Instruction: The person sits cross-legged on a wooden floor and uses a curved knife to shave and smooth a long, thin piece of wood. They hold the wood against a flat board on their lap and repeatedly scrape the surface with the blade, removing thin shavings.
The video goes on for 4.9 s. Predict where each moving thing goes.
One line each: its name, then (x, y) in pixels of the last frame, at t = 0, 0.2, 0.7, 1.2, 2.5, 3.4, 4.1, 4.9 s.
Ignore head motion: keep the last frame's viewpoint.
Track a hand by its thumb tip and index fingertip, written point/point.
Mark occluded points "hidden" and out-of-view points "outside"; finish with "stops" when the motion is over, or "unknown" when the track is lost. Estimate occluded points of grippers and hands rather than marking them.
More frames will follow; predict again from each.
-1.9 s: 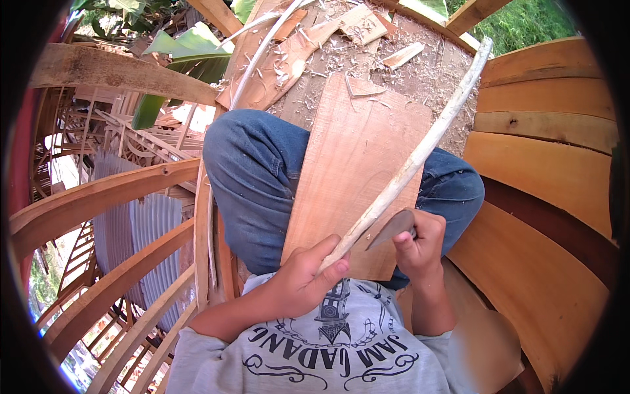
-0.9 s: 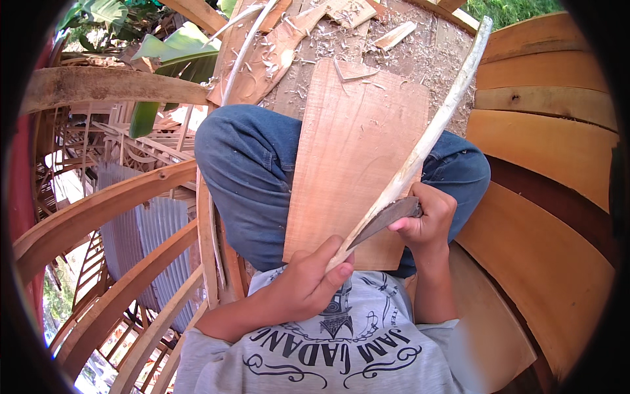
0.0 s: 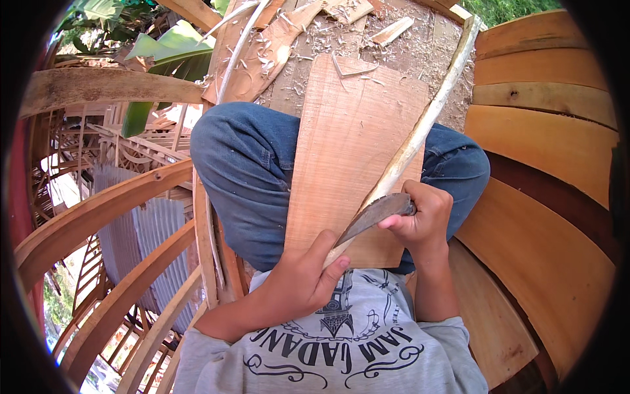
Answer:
long thin wooden stick: (416, 140) (413, 144) (374, 129) (409, 158) (400, 168) (397, 167) (370, 161) (373, 166)
curved knife: (382, 210) (394, 197) (460, 155) (397, 191) (375, 220) (396, 196) (378, 177) (343, 219)
left hand: (347, 261)/(339, 247) (343, 262)/(335, 247) (323, 248)/(313, 233) (345, 261)/(336, 235) (340, 266)/(332, 245) (334, 269)/(329, 244) (326, 252)/(318, 233) (324, 255)/(320, 237)
right hand: (362, 225)/(412, 212) (373, 213)/(425, 200) (454, 163)/(459, 194) (377, 209)/(432, 196) (359, 231)/(405, 227) (378, 211)/(435, 200) (366, 195)/(411, 208) (344, 234)/(384, 229)

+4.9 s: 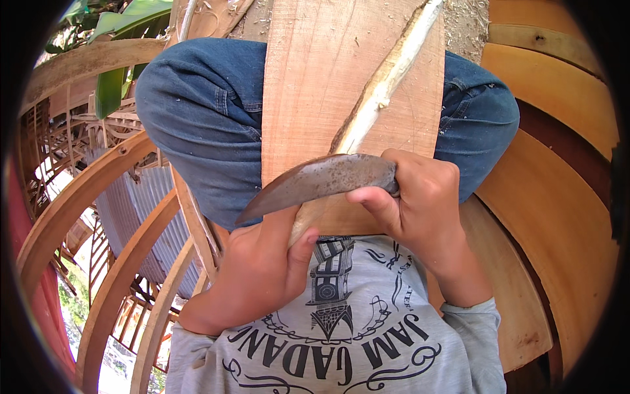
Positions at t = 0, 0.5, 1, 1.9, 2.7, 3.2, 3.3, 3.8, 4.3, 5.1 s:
long thin wooden stick: (374, 98) (373, 99) (358, 51) outside (483, 57) (400, 2) outside (355, 35) (358, 37) (360, 38)
curved knife: (335, 175) (350, 153) (332, 125) (484, 152) (553, 160) (501, 99) (469, 82) (353, 54) (368, 42) (380, 47)
left hand: (310, 230)/(304, 203) (308, 231)/(301, 203) (294, 215)/(291, 201) (277, 114)/(283, 110) (300, 211)/(301, 193) (267, 156)/(257, 135) (249, 155)/(238, 139) (245, 149)/(236, 141) stops
right hand: (337, 198)/(393, 187) (349, 175)/(394, 166) (350, 155)/(369, 151) (464, 194)/(457, 177) (524, 196)/(497, 215) (461, 142)/(468, 146) (438, 130)/(455, 127) (371, 100)/(366, 95) (369, 59)/(413, 80) (369, 66)/(403, 82)

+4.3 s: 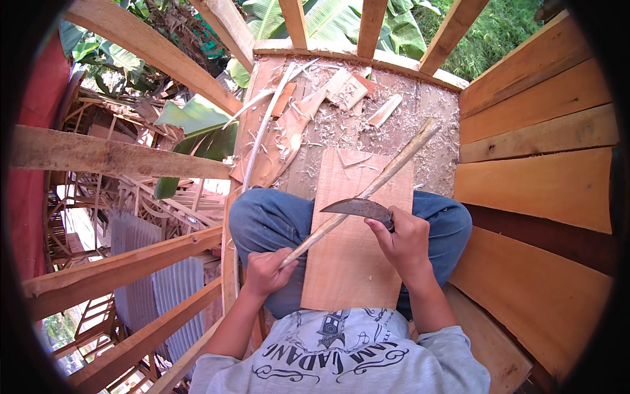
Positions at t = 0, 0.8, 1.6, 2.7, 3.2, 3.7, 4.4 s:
curved knife: (364, 209) (371, 209) (370, 210) (352, 220) (350, 226) (360, 206) (360, 207)
right hand: (364, 220)/(388, 225) (365, 221)/(384, 226) (363, 221)/(376, 225) (354, 232)/(362, 229) (360, 230)/(367, 223) (375, 231)/(361, 231) (372, 234)/(376, 237)

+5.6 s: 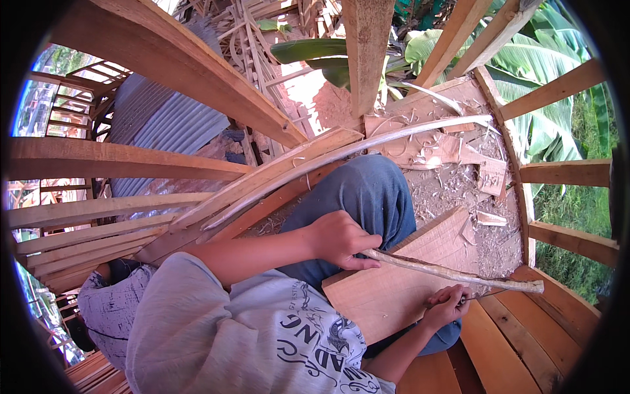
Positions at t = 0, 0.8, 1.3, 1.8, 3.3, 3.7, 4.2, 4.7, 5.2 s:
long thin wooden stick: (448, 273) (449, 273) (446, 275) (451, 267) (448, 263) (446, 259) (448, 259) (452, 257) (447, 258)
curved knife: (463, 298) (472, 295) (492, 306) (479, 287) (454, 274) (485, 281) (443, 264) (486, 289) (446, 265)
left hand: (374, 263)/(361, 247) (376, 266)/(360, 248) (375, 266)/(359, 248) (367, 261)/(357, 247) (363, 256)/(353, 247) (370, 255)/(357, 241) (377, 257)/(365, 241) (367, 257)/(353, 244) (362, 257)/(353, 246)
right hand: (462, 286)/(454, 292) (460, 285)/(456, 288) (462, 299)/(473, 297) (446, 310)/(464, 304) (436, 306)/(450, 295) (457, 302)/(468, 287) (431, 297)/(434, 284) (461, 313)/(478, 298) (432, 297)/(444, 283)

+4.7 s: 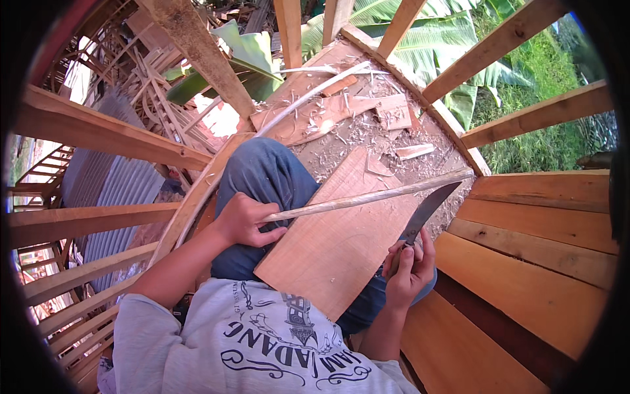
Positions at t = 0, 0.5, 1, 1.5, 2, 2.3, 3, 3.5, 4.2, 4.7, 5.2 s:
long thin wooden stick: (369, 198) (364, 201) (368, 208) (370, 206) (370, 205) (370, 205) (370, 206) (368, 209) (369, 204) (368, 206) (368, 211)
curved knife: (423, 213) (361, 207) (389, 210) (380, 214) (399, 216) (418, 223) (412, 218) (372, 216) (374, 217) (372, 225) (376, 220)
right hand: (408, 248)/(421, 226) (365, 245)/(367, 225) (378, 250)/(389, 229) (367, 254)/(377, 233) (381, 253)/(393, 232) (393, 259)/(407, 239) (387, 256)/(401, 235) (367, 259)/(374, 239) (366, 256)/(373, 237) (367, 265)/(371, 240) (368, 258)/(374, 238)

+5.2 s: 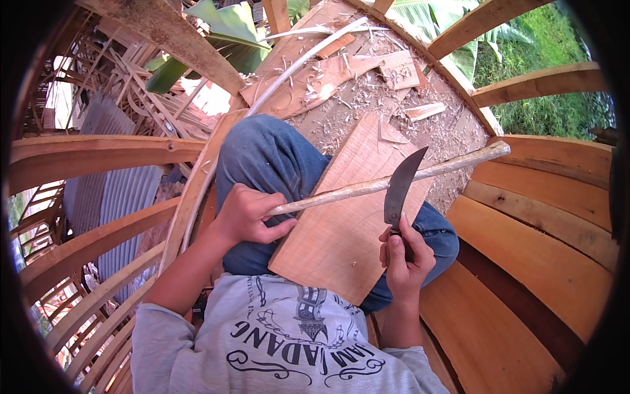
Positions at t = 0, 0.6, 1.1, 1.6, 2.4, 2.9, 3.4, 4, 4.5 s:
long thin wooden stick: (388, 182) (391, 184) (391, 177) (393, 182) (358, 149) (427, 182) (434, 193) (434, 199) (444, 218)
curved knife: (398, 192) (402, 195) (396, 179) (452, 195) (418, 198) (358, 226) (368, 248) (416, 224) (378, 261)
left hand: (293, 220)/(277, 215) (293, 220)/(275, 215) (291, 219)/(273, 215) (291, 218)/(274, 215) (296, 204)/(280, 204) (335, 249)/(328, 255) (336, 274)/(328, 268) (329, 278)/(319, 276) (329, 287)/(323, 280)
right hand: (393, 236)/(398, 214) (405, 241)/(405, 213) (395, 231)/(396, 205) (417, 235)/(424, 210) (399, 233)/(407, 219) (361, 254)/(372, 258) (364, 257)/(396, 268) (406, 238)/(421, 255) (392, 267)/(407, 266)

